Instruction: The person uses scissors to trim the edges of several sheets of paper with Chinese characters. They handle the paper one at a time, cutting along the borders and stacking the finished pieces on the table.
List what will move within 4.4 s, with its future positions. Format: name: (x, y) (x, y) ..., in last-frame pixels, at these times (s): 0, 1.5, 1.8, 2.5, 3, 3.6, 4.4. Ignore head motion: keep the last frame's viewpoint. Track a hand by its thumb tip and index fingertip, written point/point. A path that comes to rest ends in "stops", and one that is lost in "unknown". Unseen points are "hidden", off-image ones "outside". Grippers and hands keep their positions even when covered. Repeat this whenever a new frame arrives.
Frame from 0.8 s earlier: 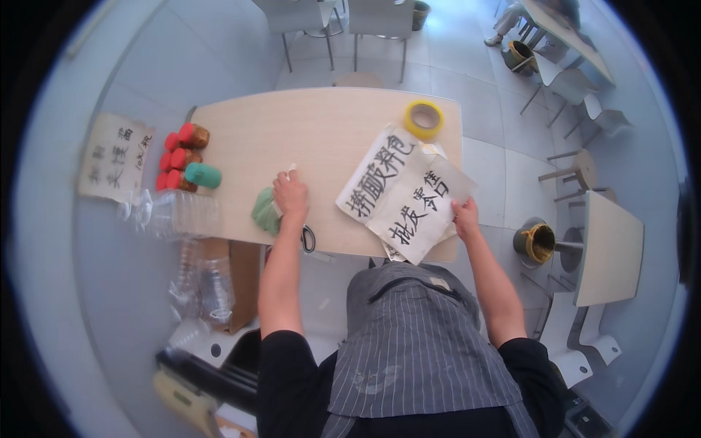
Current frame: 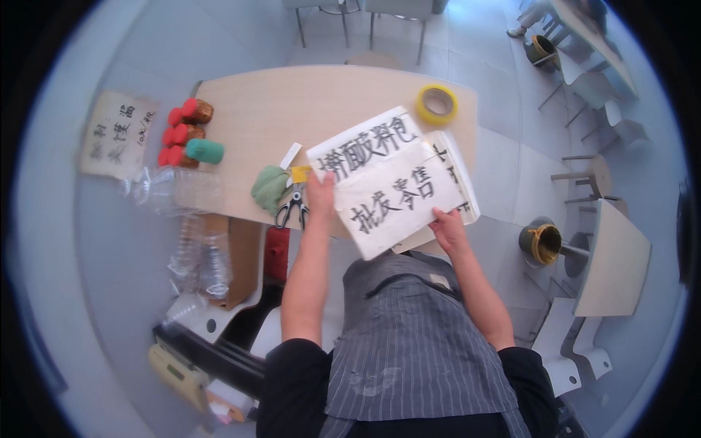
stack of paper signs with Chinese characters: (386, 184) (421, 200) (422, 189) (438, 160) (334, 96) (320, 94) (320, 94)
yellow paper scrap: (300, 174) (300, 174) (300, 174) (292, 152) (298, 152) (263, 164) (392, 190)
short white paper strip: (290, 155) (290, 155) (290, 155) (307, 154) (305, 143) hidden hidden
thin white paper sliver: hidden (377, 139) (377, 139) hidden hidden (399, 145) (409, 181)
left hand: (331, 172)/(326, 165) (381, 223)/(375, 218) (320, 191)/(314, 181) (302, 153)/(294, 151) (301, 156)/(296, 149) (258, 158)/(257, 158) (383, 198)/(383, 194)
right hand: (435, 207)/(435, 197) (451, 248)/(450, 233) (461, 232)/(455, 224) (469, 217)/(473, 203) (359, 111)/(358, 113) (395, 155)/(398, 151) (405, 194)/(413, 192)

